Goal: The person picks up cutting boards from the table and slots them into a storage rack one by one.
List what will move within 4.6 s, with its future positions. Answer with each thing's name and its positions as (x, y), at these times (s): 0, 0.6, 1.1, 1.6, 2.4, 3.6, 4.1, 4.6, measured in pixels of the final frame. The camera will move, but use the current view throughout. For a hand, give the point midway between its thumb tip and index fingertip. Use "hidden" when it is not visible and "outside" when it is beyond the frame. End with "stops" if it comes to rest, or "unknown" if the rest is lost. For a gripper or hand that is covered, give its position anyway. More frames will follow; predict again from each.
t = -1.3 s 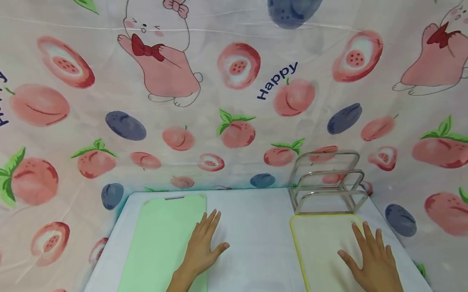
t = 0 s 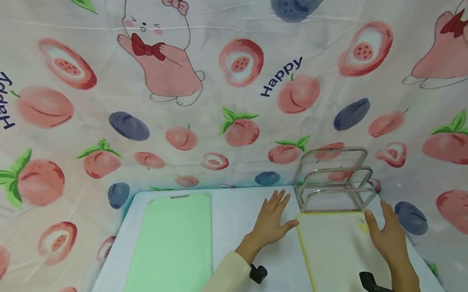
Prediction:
metal wire storage rack: (334, 181) (334, 181) (334, 181) (334, 181) (330, 180) (320, 180) (316, 180) (312, 180)
left hand: (295, 207) (316, 203) (323, 205) (324, 205) (320, 203) (308, 205) (304, 205) (298, 204)
right hand: (377, 206) (379, 197) (373, 194) (370, 191) (365, 190) (353, 191) (349, 190) (344, 190)

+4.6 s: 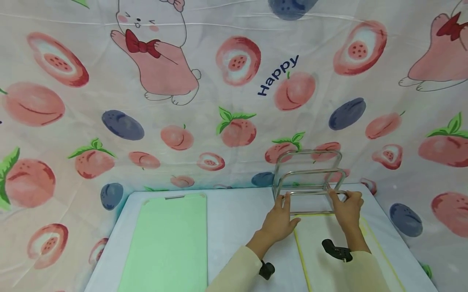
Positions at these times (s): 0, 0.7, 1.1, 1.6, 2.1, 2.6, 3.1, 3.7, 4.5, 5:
metal wire storage rack: (309, 182) (304, 182) (300, 182) (296, 183) (291, 185) (287, 185) (283, 186) (278, 188) (271, 191) (267, 192)
left hand: (295, 205) (289, 204) (286, 204) (282, 206) (278, 207) (273, 209) (269, 211) (265, 212) (259, 217) (255, 220)
right hand: (340, 191) (335, 192) (331, 191) (326, 191) (321, 192) (317, 192) (313, 192) (309, 192) (301, 194) (297, 195)

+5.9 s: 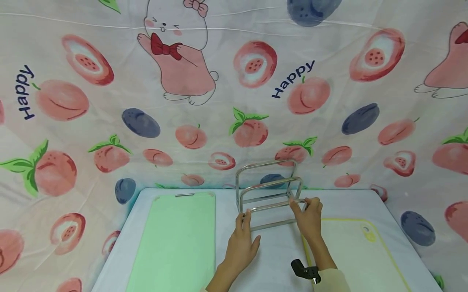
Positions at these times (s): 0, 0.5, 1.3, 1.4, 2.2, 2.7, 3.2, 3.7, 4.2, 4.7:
metal wire storage rack: (269, 195) (267, 196) (266, 197) (265, 198) (261, 197) (259, 198) stops
left hand: (255, 222) (251, 222) (246, 223) (245, 223) (240, 221) (238, 221) stops
right hand: (299, 200) (297, 204) (293, 207) (293, 207) (289, 209) (287, 211) (287, 211) (287, 213) (287, 214) (291, 214)

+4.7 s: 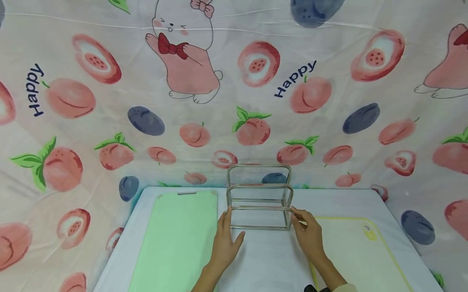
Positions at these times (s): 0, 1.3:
left hand: (238, 219) (280, 252)
right hand: (293, 212) (356, 250)

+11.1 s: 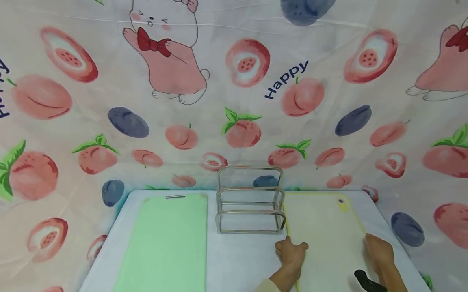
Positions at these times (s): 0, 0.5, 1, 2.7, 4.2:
white cutting board with yellow rim: (329, 242) (336, 241) (337, 235) (346, 222) (354, 212)
left hand: (298, 241) (304, 237) (306, 233) (304, 221) (302, 214)

